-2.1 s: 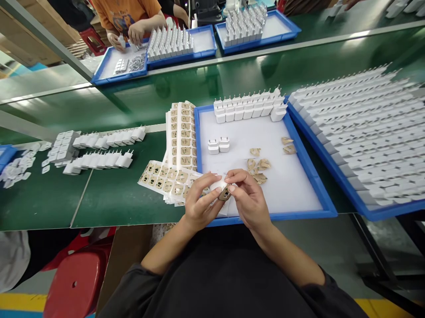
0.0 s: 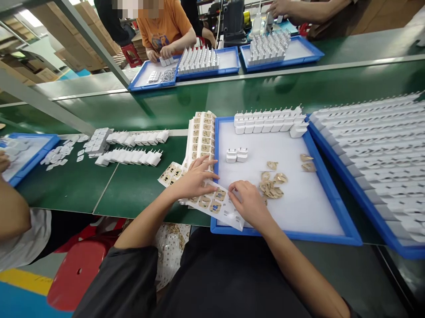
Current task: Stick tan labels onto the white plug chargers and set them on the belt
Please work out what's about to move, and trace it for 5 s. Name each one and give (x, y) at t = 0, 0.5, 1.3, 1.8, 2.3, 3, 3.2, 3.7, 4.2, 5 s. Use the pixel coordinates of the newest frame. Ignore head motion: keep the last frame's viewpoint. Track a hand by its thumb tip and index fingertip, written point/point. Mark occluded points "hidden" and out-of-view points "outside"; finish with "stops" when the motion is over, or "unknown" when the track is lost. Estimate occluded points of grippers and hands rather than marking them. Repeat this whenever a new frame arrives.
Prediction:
white plug charger: (231, 156) (231, 156) (233, 154) (235, 182) (240, 190) (239, 191) (239, 192) (240, 192) (239, 192) (238, 186)
tan label: hidden hidden (240, 193) (237, 209) (243, 212) (243, 193) (242, 193) (240, 193) stops
left hand: (217, 190)/(220, 182) (222, 191)/(222, 192) (233, 162)/(237, 147) (230, 179)/(231, 172) (242, 203)/(238, 183) (241, 198)/(237, 184) (241, 198)/(238, 184) (240, 198)/(237, 185) (238, 196)/(237, 185) (239, 194)/(236, 188)
right hand: (231, 192)/(229, 194) (228, 192)/(221, 189) (249, 192)/(246, 194) (244, 205)/(243, 206) (251, 203)/(250, 206) (250, 187)/(251, 187) (250, 188)/(250, 188) (246, 189)/(249, 187) (244, 187)/(246, 187) (244, 187)/(242, 184)

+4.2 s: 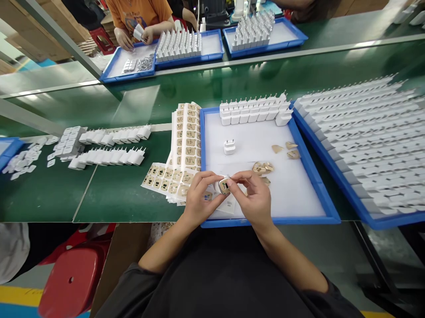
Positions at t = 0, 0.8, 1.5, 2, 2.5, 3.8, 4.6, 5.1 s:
white plug charger: (224, 185) (221, 180) (223, 182) (191, 170) (148, 153) (119, 158) stops
sheet of tan labels: (186, 186) (186, 186) (186, 186) (186, 186) (186, 186) (186, 189) (189, 192) (202, 187)
tan label: (224, 186) (224, 188) (225, 190) (244, 184) hidden hidden hidden hidden
left hand: (225, 189)/(223, 178) (226, 187)/(221, 182) (227, 190)/(220, 183) (196, 175)/(191, 158) (150, 159)/(144, 155) (173, 156)/(174, 153) (206, 176)/(203, 183) (204, 171)/(205, 170)
right hand: (230, 180)/(232, 180) (229, 180)/(227, 177) (230, 181)/(227, 179) (246, 181)/(244, 180) (253, 173)/(250, 170) (230, 181)/(227, 174) (212, 180)/(206, 178) (236, 186)/(235, 188)

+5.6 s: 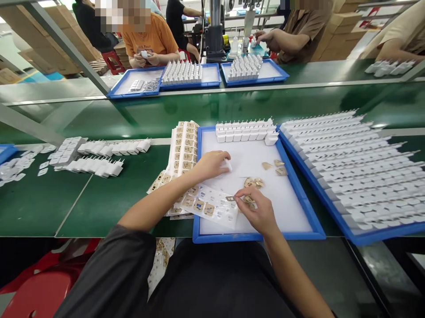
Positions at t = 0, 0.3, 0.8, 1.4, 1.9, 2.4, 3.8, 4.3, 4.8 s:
white plug charger: (226, 164) (222, 185) (215, 197) (213, 200) (212, 201) (212, 199) (208, 197) (146, 166) (118, 165)
tan label: (230, 199) (225, 209) (218, 225) (218, 201) (215, 201) (214, 200) (211, 203) hidden hidden
left hand: (228, 170)/(230, 162) (219, 195)/(217, 178) (218, 207)/(217, 189) (219, 209)/(218, 190) (218, 209)/(219, 191) (217, 207)/(217, 191) (214, 207)/(209, 195) (155, 171)/(151, 161) (128, 167)/(122, 165)
right hand: (238, 196)/(238, 198) (233, 205)/(234, 206) (224, 214)/(225, 214) (225, 195)/(227, 196) (221, 196)/(225, 196) (219, 196)/(221, 193) (215, 198)/(213, 199) (239, 188)/(236, 184) (234, 190)/(231, 188)

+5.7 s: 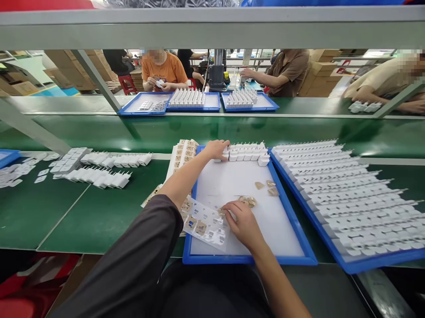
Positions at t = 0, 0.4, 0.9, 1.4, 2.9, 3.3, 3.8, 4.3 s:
white plug charger: hidden hidden (209, 192) (214, 207) (182, 206) (184, 208) (184, 207) (186, 212)
white plug charger: (225, 155) (224, 188) stops
pair of white plug chargers: (222, 149) (222, 179) stops
sheet of tan labels: (193, 217) (193, 217) (193, 217) (193, 217) (164, 210) stops
left hand: (226, 161)/(228, 147) (224, 194)/(232, 172) (213, 198)/(214, 171) (204, 208)/(210, 202) (185, 213)/(180, 200) (188, 214)/(182, 200) (187, 213)/(181, 200) (191, 219)/(184, 202)
right hand: (227, 210)/(222, 211) (227, 211)/(221, 212) (226, 211)/(222, 206) (214, 216)/(219, 204) (190, 230)/(189, 223) (188, 233)/(192, 225) (194, 226)/(193, 231) (203, 218)/(205, 214)

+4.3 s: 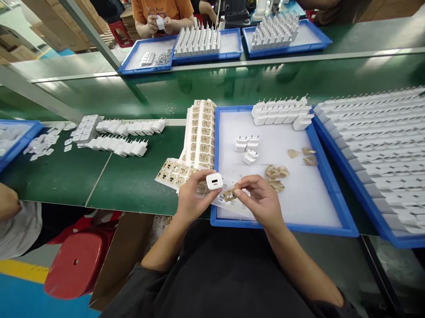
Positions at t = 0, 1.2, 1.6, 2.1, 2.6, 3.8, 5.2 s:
white plug charger: (214, 182) (226, 185) (226, 186) (225, 185) (223, 182) (211, 177) (151, 147)
sheet of tan labels: (191, 180) (191, 180) (191, 180) (191, 180) (191, 180) (191, 180) (207, 183)
tan label: (229, 195) (229, 186) (226, 187) (225, 186) (225, 186) (234, 201) hidden
left hand: (219, 189)/(211, 171) (228, 194)/(228, 175) (227, 194)/(228, 176) (226, 192)/(227, 177) (228, 191)/(221, 180) (215, 184)/(207, 170) (199, 174)/(200, 160)
right hand: (235, 189)/(237, 185) (236, 180)/(238, 179) (231, 181)/(237, 173) (229, 181)/(232, 172) (232, 182)/(228, 176) (240, 196)/(238, 198) (224, 178)/(216, 172)

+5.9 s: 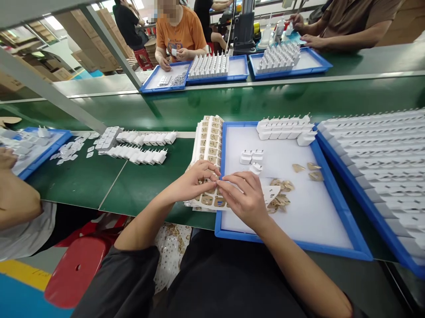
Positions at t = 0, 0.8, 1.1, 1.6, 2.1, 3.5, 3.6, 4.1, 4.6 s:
white plug charger: (256, 168) (256, 168) (260, 168) (237, 191) (244, 196) (241, 196) (241, 196) (237, 193) (238, 189)
sheet of tan labels: (219, 194) (207, 190) stops
tan label: hidden (263, 188) (271, 186) (242, 208) (247, 199) (240, 197) (240, 197) (237, 195) (240, 200)
left hand: (219, 183)/(220, 188) (234, 177)/(238, 158) (260, 170)/(260, 172) (236, 200)/(234, 184) (240, 204)/(239, 187) (240, 203)/(241, 188) (240, 202)/(240, 188) (237, 203)/(233, 188) (238, 201)/(240, 195)
right hand: (223, 189)/(214, 184) (274, 187)/(274, 186) (282, 185)/(281, 185) (248, 202)/(248, 203) (254, 193)/(255, 193) (246, 192)/(248, 192) (246, 192)/(247, 192) (239, 198)/(237, 187) (243, 193)/(241, 190)

